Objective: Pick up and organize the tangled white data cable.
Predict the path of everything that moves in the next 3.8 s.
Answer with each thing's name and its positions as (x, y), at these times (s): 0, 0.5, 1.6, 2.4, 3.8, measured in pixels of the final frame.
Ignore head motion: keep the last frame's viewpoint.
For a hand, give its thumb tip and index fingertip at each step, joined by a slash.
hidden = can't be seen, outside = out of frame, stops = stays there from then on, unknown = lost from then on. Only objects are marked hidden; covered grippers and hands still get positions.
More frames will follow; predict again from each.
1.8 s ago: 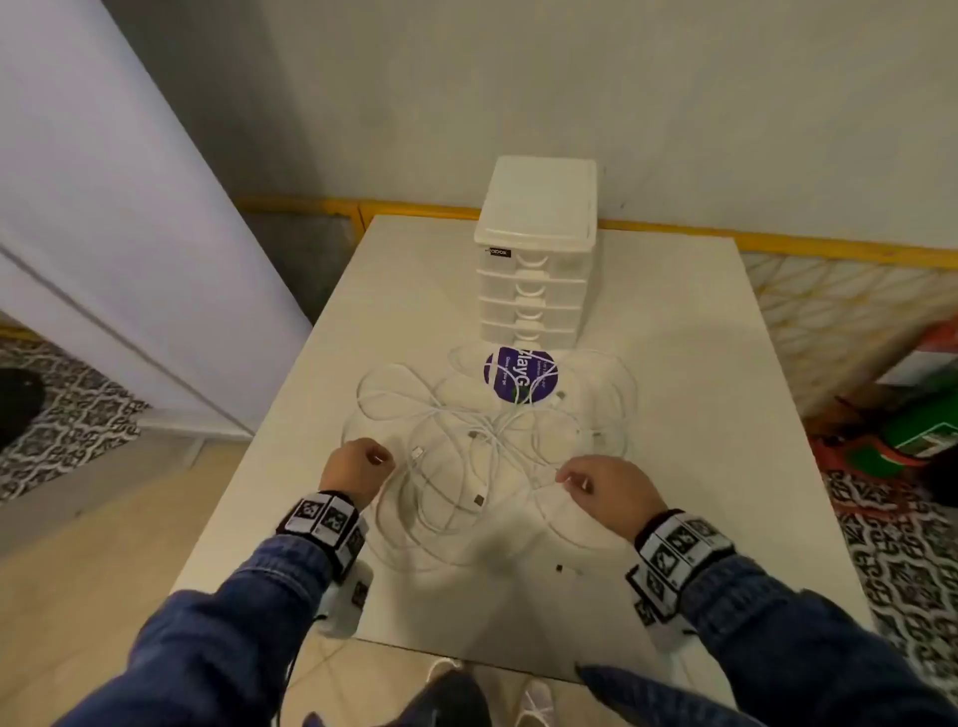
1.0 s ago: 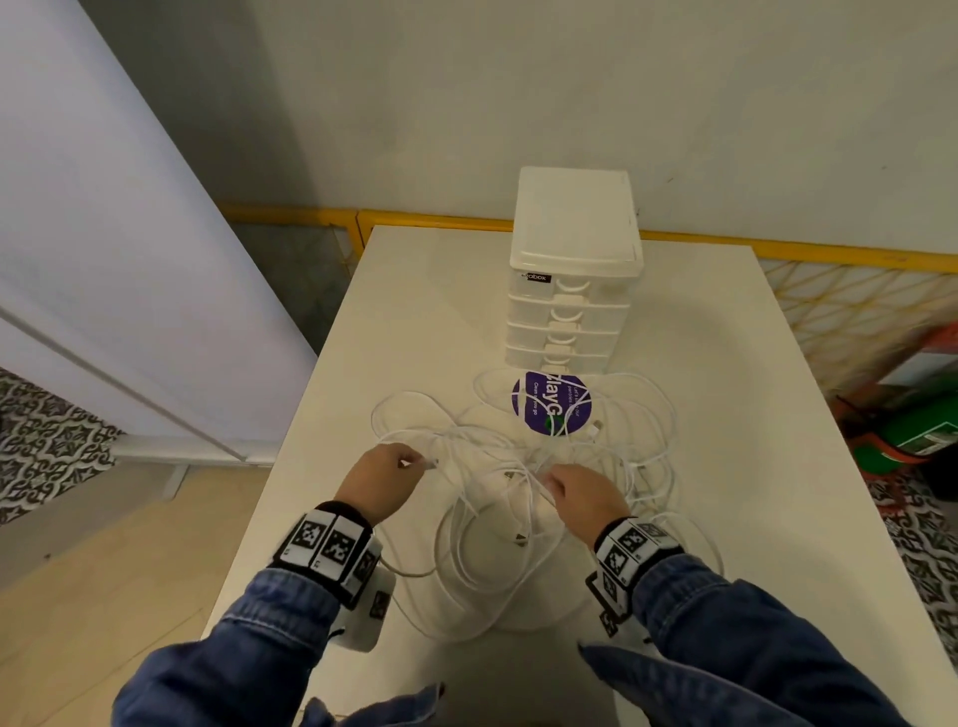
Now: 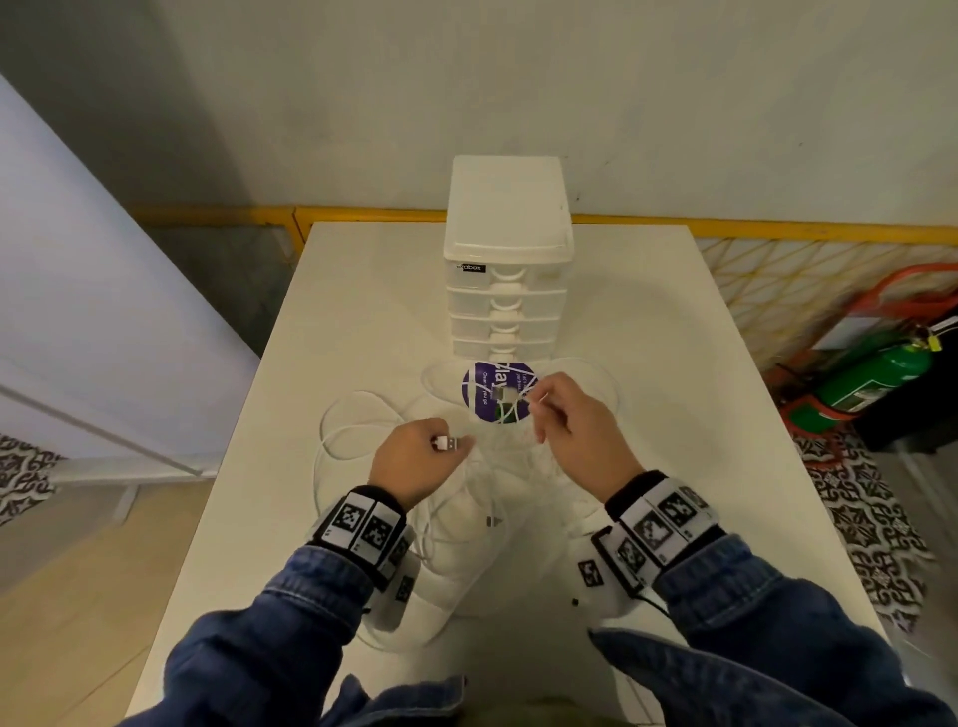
white data cable bunch: (486, 480) (503, 481) (527, 466) (513, 464) (525, 438)
left hand: (468, 434)/(442, 458) (482, 464)/(495, 455) (527, 332)/(546, 315) (494, 333)/(510, 354) (552, 338)/(555, 339)
right hand: (536, 405)/(533, 406) (569, 420)/(568, 419) (594, 346)/(595, 342) (569, 368)/(565, 373) (547, 359)/(540, 363)

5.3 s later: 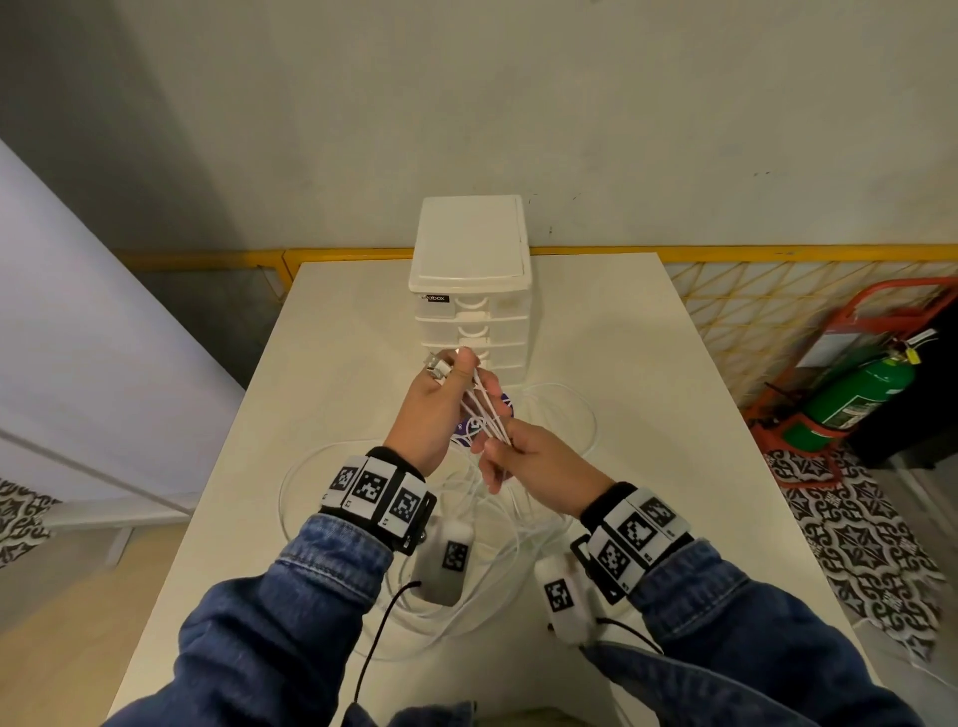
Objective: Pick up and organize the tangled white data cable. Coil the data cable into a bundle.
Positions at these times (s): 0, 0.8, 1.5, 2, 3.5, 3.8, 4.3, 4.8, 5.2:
white data cable bunch: (486, 465) (489, 479) (491, 475) (492, 508) (496, 475) (510, 466) (512, 398) (467, 385) (470, 380)
left hand: (471, 344)/(491, 365) (515, 382)/(523, 437) (503, 365)/(513, 386) (526, 398)/(518, 434) (485, 349)/(482, 374) (517, 355)/(527, 423) (492, 271)/(526, 309) (378, 243)/(401, 256) (419, 277)/(424, 281)
right hand: (486, 435)/(475, 452) (504, 404)/(485, 416) (511, 422)/(505, 442) (515, 418)/(508, 435) (511, 435)/(507, 436) (544, 372)/(534, 369) (517, 390)/(515, 412) (489, 404)/(481, 419) (513, 399)/(496, 416)

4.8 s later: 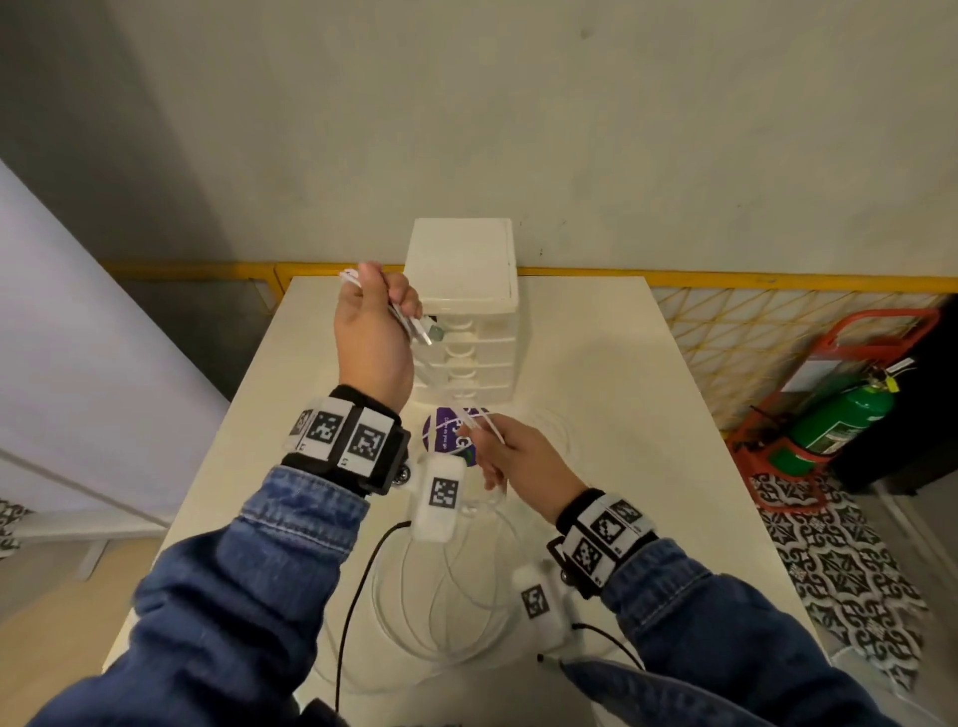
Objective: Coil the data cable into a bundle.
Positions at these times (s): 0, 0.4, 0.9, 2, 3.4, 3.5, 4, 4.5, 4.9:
white data cable bunch: (449, 408) (452, 403) (459, 433) (490, 422) (480, 417) (482, 420) (477, 417) (475, 401) (472, 375)
left hand: (365, 267)/(386, 280) (405, 300)/(410, 304) (430, 361)/(434, 376) (484, 353)/(497, 395) (501, 370)/(497, 422) (511, 378)/(504, 418) (492, 393)/(472, 429) (484, 360)/(492, 401) (457, 318)/(480, 353)
right hand: (471, 427)/(463, 442) (495, 423)/(478, 439) (494, 426)/(484, 448) (513, 390)/(493, 375) (499, 389)/(499, 383) (499, 389)/(498, 387) (522, 385)/(512, 378) (515, 381)/(498, 382) (503, 415)/(484, 397)

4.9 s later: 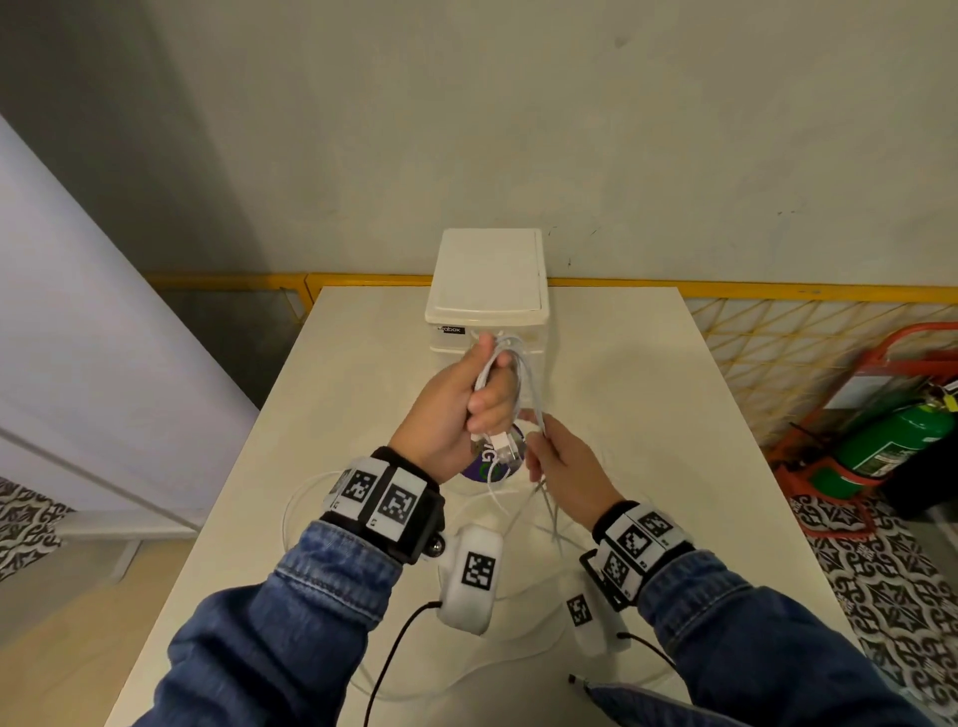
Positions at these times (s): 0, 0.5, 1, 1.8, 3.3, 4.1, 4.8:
white data cable bunch: (501, 390) (455, 340) (507, 421) (511, 394) (453, 337) (520, 431) (496, 465)
left hand: (488, 332)/(512, 369) (419, 284)/(436, 292) (520, 391)/(514, 421) (507, 348)/(510, 387) (428, 277)/(463, 297) (534, 388)/(537, 448) (556, 461)/(552, 472)
right hand: (532, 431)/(513, 412) (491, 491)/(486, 468) (521, 422)/(517, 428) (551, 438)/(544, 428) (527, 447)/(509, 452) (523, 424)/(541, 391) (524, 414)/(521, 423)

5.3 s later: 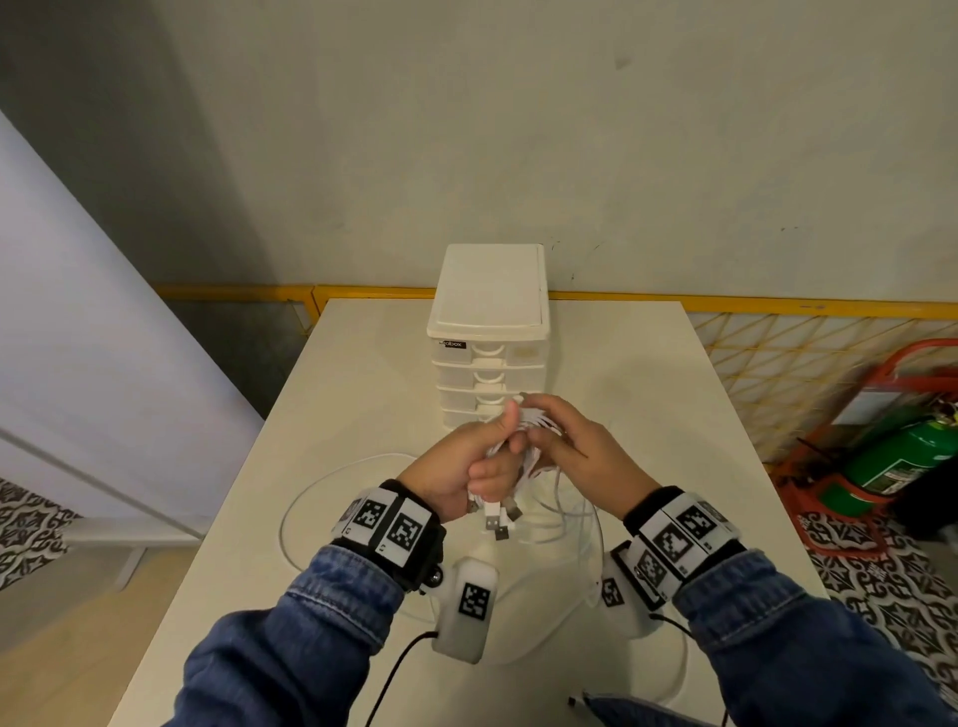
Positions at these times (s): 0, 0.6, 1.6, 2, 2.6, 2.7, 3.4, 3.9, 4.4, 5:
white data cable bunch: (516, 450) (461, 405) (456, 375) (430, 369) (492, 423) (499, 456) (526, 433) (504, 386) (437, 360) (503, 442)
left hand: (518, 399)/(522, 449) (434, 340)/(456, 384) (389, 316)/(440, 352) (379, 320)/(425, 333) (527, 416)/(511, 450) (533, 414)/(525, 465) (535, 389)/(533, 453) (485, 327)/(508, 387) (378, 299)/(431, 317) (522, 402)/(503, 474)
right hand: (526, 427)/(513, 403) (567, 472)/(567, 474) (550, 428)/(536, 409) (492, 481)/(470, 459) (512, 439)/(515, 434) (514, 433)/(520, 417) (552, 392)/(538, 395) (549, 411)/(536, 419) (505, 482)/(487, 462) (527, 429)/(537, 420)

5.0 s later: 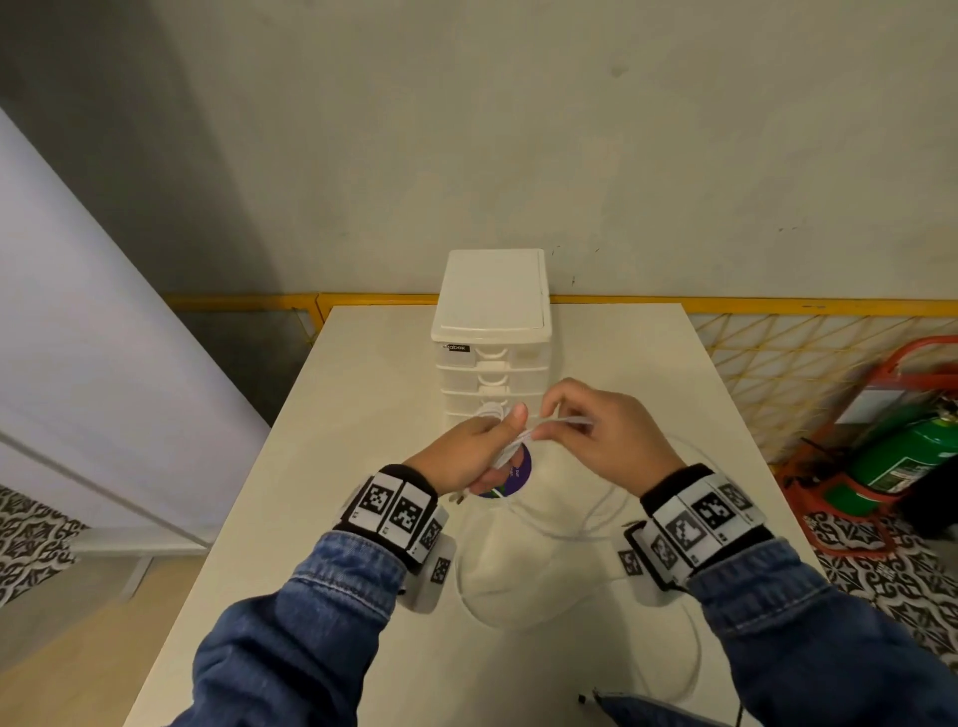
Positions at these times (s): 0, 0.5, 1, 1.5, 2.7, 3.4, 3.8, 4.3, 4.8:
white data cable bunch: (509, 442) (523, 444) (516, 449) (516, 396) (506, 432) (528, 427) (505, 394) (467, 355) (423, 372)
left hand: (527, 403)/(509, 474) (547, 412)/(529, 461) (537, 414)/(530, 465) (493, 335)/(528, 397) (519, 383)/(527, 454) (531, 387)/(543, 443) (493, 345)/(518, 392) (441, 302)/(482, 329) (402, 324)/(441, 343)
right hand: (531, 429)/(541, 420) (559, 397)/(547, 397) (565, 388)/(553, 385) (554, 401)/(537, 390) (522, 416)/(534, 412) (538, 420)/(521, 404) (533, 430)/(516, 436) (513, 452)/(520, 488) (492, 492)/(483, 507)

